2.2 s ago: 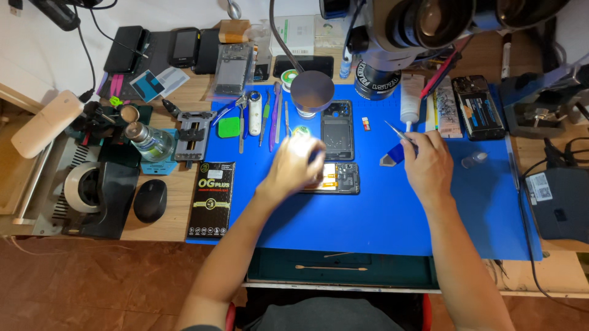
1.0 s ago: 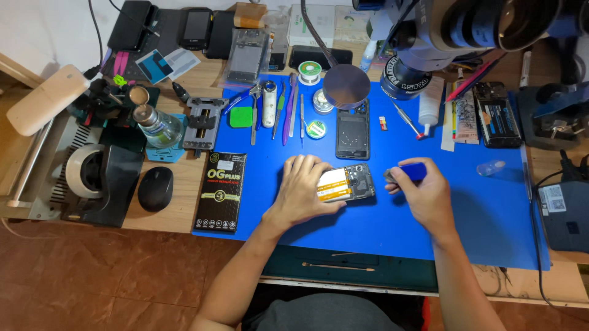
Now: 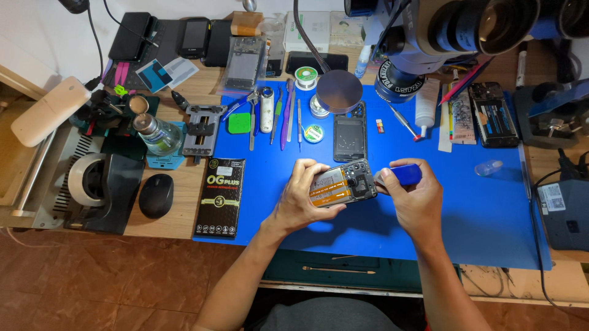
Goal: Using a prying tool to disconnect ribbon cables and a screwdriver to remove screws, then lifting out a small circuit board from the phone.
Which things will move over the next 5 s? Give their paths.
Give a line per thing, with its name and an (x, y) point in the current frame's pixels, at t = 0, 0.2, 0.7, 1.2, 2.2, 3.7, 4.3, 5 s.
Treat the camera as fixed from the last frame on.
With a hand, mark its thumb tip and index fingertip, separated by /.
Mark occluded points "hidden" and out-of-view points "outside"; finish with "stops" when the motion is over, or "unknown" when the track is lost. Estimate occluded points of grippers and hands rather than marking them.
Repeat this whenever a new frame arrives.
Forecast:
blue-handled prying tool: (402, 175) (402, 174) (399, 176) (396, 181) hidden (418, 177) stops
black square motherboard cover: (362, 179) (361, 179) (363, 180) (362, 183) (362, 185) (351, 133) stops
left hand: (344, 207)/(329, 168) (345, 207)/(329, 167) (345, 209)/(332, 169) (351, 206)/(343, 163) (360, 206)/(362, 163) (330, 200)/(330, 168) (303, 178)/(318, 163) (331, 208)/(327, 172)
right hand: (385, 168)/(392, 165) (385, 167)/(391, 165) (381, 169)/(388, 165) (381, 173)/(388, 169) (391, 172)/(395, 166) (372, 156)/(363, 167) (350, 171)/(346, 190) (393, 164)/(389, 164)

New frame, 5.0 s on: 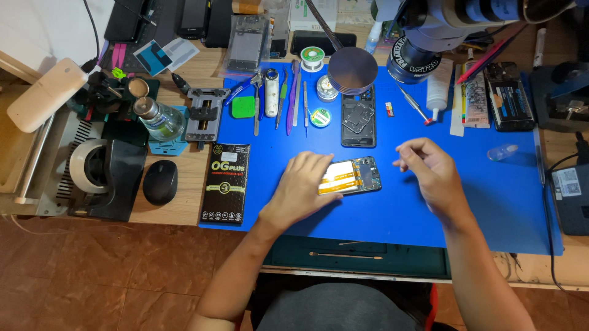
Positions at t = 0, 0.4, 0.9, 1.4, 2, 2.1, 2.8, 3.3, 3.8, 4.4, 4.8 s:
opened smartphone with orange ribbon cables: (344, 177) (347, 179) (332, 175) (338, 181) (346, 184) (345, 182) (344, 170) (345, 169) (340, 167) (337, 168) (335, 169)
blue-handled prying tool: (429, 161) (429, 161) (429, 161) (429, 161) (429, 160) (431, 163) (411, 183) (411, 184) (414, 183) (402, 173) (399, 174)
small narrow black board: hidden hidden (368, 179) (369, 183) (370, 186) (369, 181) (367, 166) (368, 163) (362, 163) (360, 165) (357, 166)
left hand: (338, 194)/(334, 157) (343, 182)/(334, 172) (341, 179)/(335, 172) (356, 233)/(344, 230) (347, 205)/(352, 163) (347, 201)/(352, 160) (357, 199)/(356, 147) (358, 196)/(360, 140) (364, 195)/(363, 142) (360, 197)/(361, 142) (357, 197)/(359, 142)
right hand: (404, 148)/(398, 148) (406, 179)/(404, 172) (345, 201)/(352, 156) (353, 203)/(353, 160) (413, 167)/(442, 150) (413, 169)/(440, 157) (388, 181)/(390, 171) (389, 179)/(391, 171) (391, 180)/(396, 170) (378, 168)/(372, 168) (372, 170)/(367, 165)

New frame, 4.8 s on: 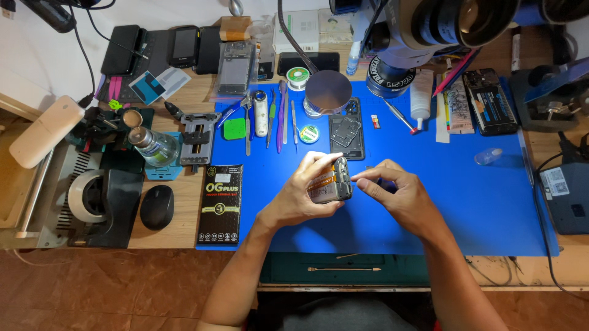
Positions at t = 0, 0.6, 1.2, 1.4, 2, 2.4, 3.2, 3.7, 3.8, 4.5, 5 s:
opened smartphone with orange ribbon cables: (322, 182) (322, 184) (320, 185) (321, 184) (320, 185) (321, 186) (318, 188) (315, 193) stops
blue-handled prying tool: (384, 184) (382, 137) (370, 128) (369, 126) (367, 136) (375, 133) (396, 176) (382, 179) (379, 178) (377, 179) (365, 197)
left hand: (346, 208)/(344, 155) (342, 210)/(342, 157) (342, 210)/(340, 159) (342, 210)/(340, 158) (340, 209)/(338, 157) (342, 211)/(340, 159) (341, 194)/(340, 164) (344, 188)/(340, 175) stops
right hand: (359, 181)/(354, 177) (364, 146)/(364, 141) (358, 139)/(356, 139) (354, 143)/(354, 140) (357, 148)/(364, 147) (362, 148)/(363, 146) (375, 175)/(380, 168) (364, 180)/(360, 179) (362, 180)/(358, 181) (363, 181)/(358, 183) (375, 194)/(353, 184)

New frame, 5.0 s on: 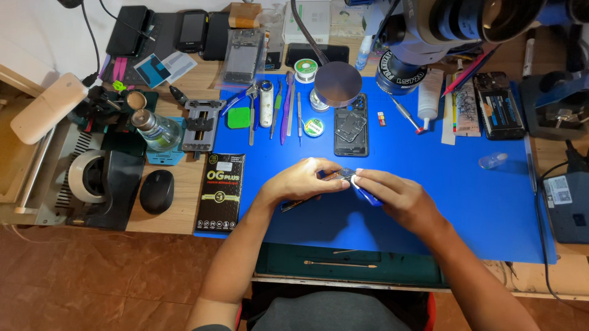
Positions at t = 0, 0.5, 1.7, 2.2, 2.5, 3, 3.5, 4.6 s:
opened smartphone with orange ribbon cables: (318, 188) (320, 189) (334, 179) (334, 177) (334, 176) (335, 177) (336, 178) (340, 180)
blue-handled prying tool: (367, 193) (363, 201) (379, 209) (392, 185) (389, 184) (390, 184) (388, 189) (386, 167)
left hand: (349, 184)/(343, 172) (355, 189)/(345, 174) (356, 197)/(353, 155) stops
right hand: (377, 191)/(356, 180) (368, 203)/(356, 187) (373, 202)/(361, 194) (373, 181)/(371, 189) (368, 181)/(367, 187) (370, 181)/(366, 190) (368, 186)/(365, 194) (370, 165)/(367, 176)

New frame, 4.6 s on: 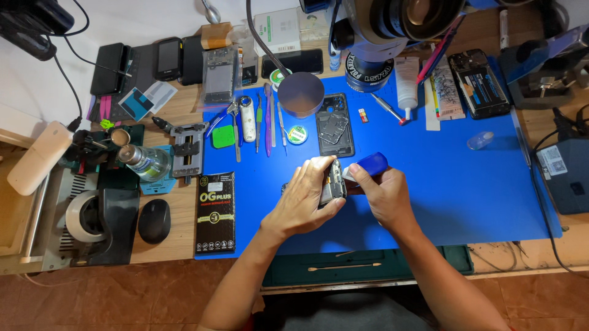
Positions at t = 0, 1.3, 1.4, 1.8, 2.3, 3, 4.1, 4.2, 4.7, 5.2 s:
opened smartphone with orange ribbon cables: (324, 186) (330, 185) (329, 185) (330, 186) (328, 189) (325, 189) (311, 201) (311, 200) (308, 198) (305, 188)
blue-handled prying tool: (369, 165) (373, 165) (373, 165) (371, 165) (373, 162) (374, 160) (368, 178) (366, 179) (349, 191) (336, 194)
small narrow black board: (338, 180) (342, 182) (342, 182) (342, 181) (338, 186) (344, 185) (340, 210) (340, 209) (337, 210) (313, 218)
left hand: (344, 202)/(335, 159) (349, 205)/(337, 158) (350, 205)/(338, 158) (350, 204)/(337, 158) (345, 213)/(340, 162) (350, 212)/(345, 161) (341, 228)/(326, 205) (345, 227)/(329, 211) (340, 224)/(325, 211) (310, 226)/(302, 210)
right hand: (352, 166)/(353, 177) (354, 164)/(351, 176) (354, 164)/(352, 176) (351, 166)/(348, 175) (355, 161)/(350, 172) (358, 159)/(355, 171) (354, 181)/(355, 181) (352, 186)/(354, 178) (339, 198)/(334, 193) (328, 202)/(329, 201)

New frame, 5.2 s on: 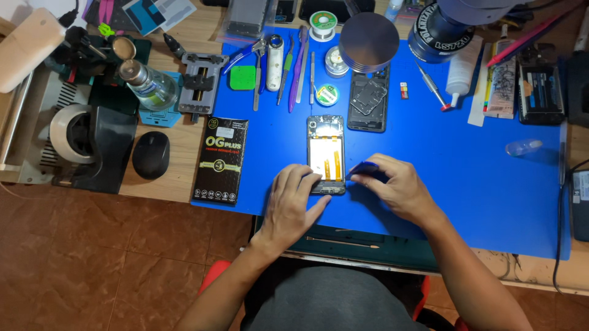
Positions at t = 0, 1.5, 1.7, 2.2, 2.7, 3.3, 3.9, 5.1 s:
blue-handled prying tool: (364, 169) (348, 170) (344, 183) (347, 168) (361, 154) (390, 159) stops
small narrow black board: (329, 188) (328, 189) (327, 188) (327, 188) (330, 189) (329, 188) (328, 188) (413, 120)
left hand: (323, 195)/(318, 177) (323, 196)/(318, 182) (323, 195)/(318, 182) (324, 195)/(319, 182) (321, 194)/(317, 182) (323, 193)/(318, 181) (324, 195)/(321, 187) (317, 146)/(325, 134)
right hand: (352, 175)/(353, 175) (340, 177)/(341, 176) (339, 182)/(335, 178) (336, 175)/(344, 171) (351, 165)/(352, 157) (344, 192)/(340, 181) (346, 189)/(346, 187) (308, 180)/(339, 139)

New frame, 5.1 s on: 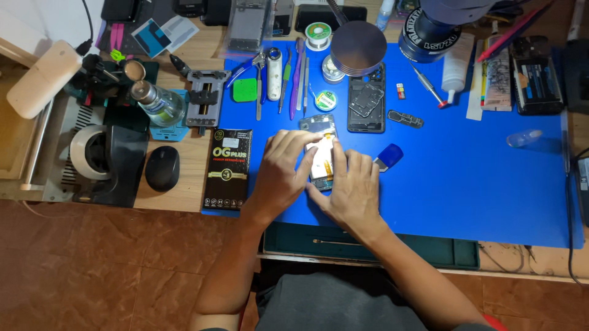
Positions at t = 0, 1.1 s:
opened smartphone with orange ribbon cables: (321, 153) (344, 167)
left hand: (315, 148)/(322, 137) (352, 172)/(353, 156)
right hand: (310, 183)/(337, 141) (401, 166)/(398, 161)

